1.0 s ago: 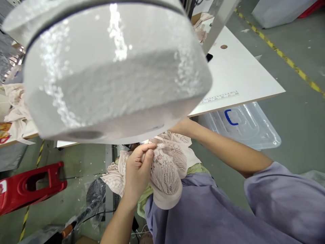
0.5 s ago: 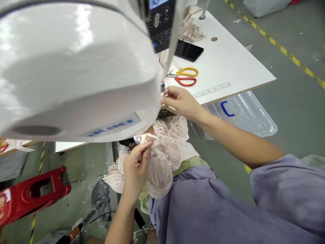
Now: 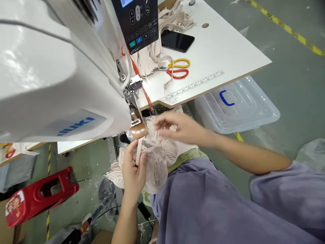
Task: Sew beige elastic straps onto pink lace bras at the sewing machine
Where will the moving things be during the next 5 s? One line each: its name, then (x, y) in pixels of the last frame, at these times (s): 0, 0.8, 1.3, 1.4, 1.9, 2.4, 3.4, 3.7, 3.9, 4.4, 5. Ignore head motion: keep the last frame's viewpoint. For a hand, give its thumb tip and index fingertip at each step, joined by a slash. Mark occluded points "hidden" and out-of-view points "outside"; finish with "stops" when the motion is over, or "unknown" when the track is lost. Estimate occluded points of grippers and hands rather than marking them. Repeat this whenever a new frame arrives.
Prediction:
pink lace bra: (156, 163) (160, 173) (158, 169) (158, 168) (157, 165) (154, 164) (144, 171) (145, 171) stops
left hand: (145, 154)/(137, 141) (143, 153)/(146, 158) (140, 152)/(144, 156) (139, 153)/(143, 157) (139, 158)/(141, 158) (135, 151)/(136, 155) (135, 163)/(134, 158) stops
right hand: (155, 125)/(153, 121) (146, 152)/(148, 154) (151, 142)/(148, 138) (157, 137)/(155, 131) (159, 138)/(159, 136) (159, 143)/(159, 144) (138, 164)/(137, 163) (140, 163)/(139, 162) stops

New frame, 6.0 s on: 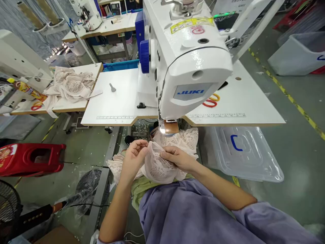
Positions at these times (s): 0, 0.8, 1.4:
pink lace bra: (160, 165) (141, 190) (128, 175)
right hand: (160, 154)/(160, 161) (124, 158)/(123, 158) (115, 136)/(117, 131)

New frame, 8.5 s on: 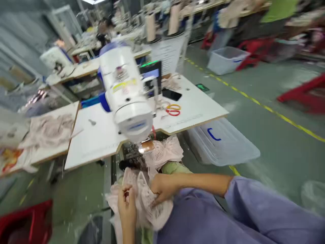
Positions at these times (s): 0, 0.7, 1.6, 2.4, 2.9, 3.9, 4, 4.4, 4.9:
pink lace bra: (147, 200) (203, 155) (169, 160) (165, 148) (159, 145) stops
beige elastic strap: hidden hidden (176, 179) (165, 137) (155, 143) hidden hidden hidden hidden
left hand: (140, 187)/(140, 191) (171, 157)/(169, 168) (172, 168)/(176, 164) (155, 149)/(159, 142) (149, 151)/(149, 146) (150, 145)/(153, 144) stops
right hand: (151, 209)/(159, 198) (161, 89)/(166, 76) (168, 157)/(170, 159) (162, 129)/(161, 134) (150, 130)/(150, 130) (148, 132)/(147, 130) (148, 132)/(148, 130) (147, 132)/(150, 131) (148, 131)/(151, 131)

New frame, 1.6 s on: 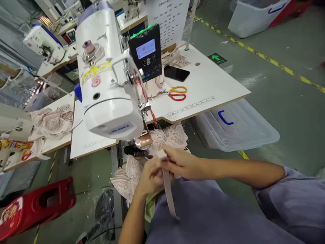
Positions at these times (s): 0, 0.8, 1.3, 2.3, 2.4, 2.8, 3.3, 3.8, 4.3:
pink lace bra: (158, 169) (157, 151) (150, 147) (150, 150) (150, 150) (150, 149) (150, 148) (152, 141) (149, 142)
beige elastic strap: (168, 186) (161, 132) (150, 140) hidden hidden hidden hidden hidden hidden
left hand: (164, 175)/(172, 164) (149, 147)/(153, 139) (144, 148)/(144, 142) (144, 142)/(148, 140) (144, 142)/(148, 140) (144, 142)/(148, 140) (144, 142)/(148, 140) (141, 146)/(144, 142) (137, 145)/(141, 142)
right hand: (159, 163)/(163, 162) (156, 124)/(156, 128) (143, 125)/(144, 124) (142, 126)/(141, 124) (142, 126)/(142, 125) (141, 126)/(145, 125) (142, 125)/(145, 125) (142, 125)/(141, 124) (142, 125)/(141, 124)

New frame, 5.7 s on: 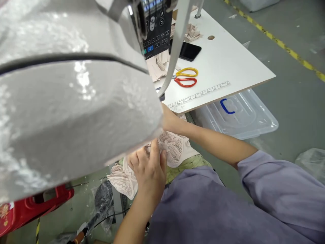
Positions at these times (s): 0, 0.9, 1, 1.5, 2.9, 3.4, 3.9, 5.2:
pink lace bra: (167, 149) (159, 148) (159, 149) (159, 157) (170, 176) (164, 172) (171, 178) (165, 184)
left hand: (161, 151)/(155, 138) (132, 148)/(132, 143) (133, 145)/(139, 146) (137, 148)/(132, 163) (143, 181)/(145, 183) (147, 166)/(151, 161) (159, 169)/(159, 173) (152, 166)/(153, 165)

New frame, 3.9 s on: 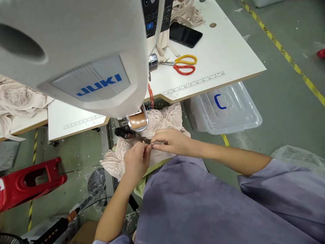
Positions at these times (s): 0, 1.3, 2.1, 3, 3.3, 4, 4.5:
pink lace bra: (158, 153) (153, 155) (156, 152) (158, 152) (159, 151) (151, 134) (147, 133)
left hand: (148, 145)/(148, 150) (142, 140)/(143, 141) (144, 146)/(147, 145) (150, 141)/(148, 139) unknown
right hand: (153, 146)/(152, 147) (148, 148)/(145, 152) (150, 135)/(148, 139) (152, 145)/(148, 143) (149, 140)/(148, 137) (141, 118)/(150, 117) (143, 120)/(137, 119)

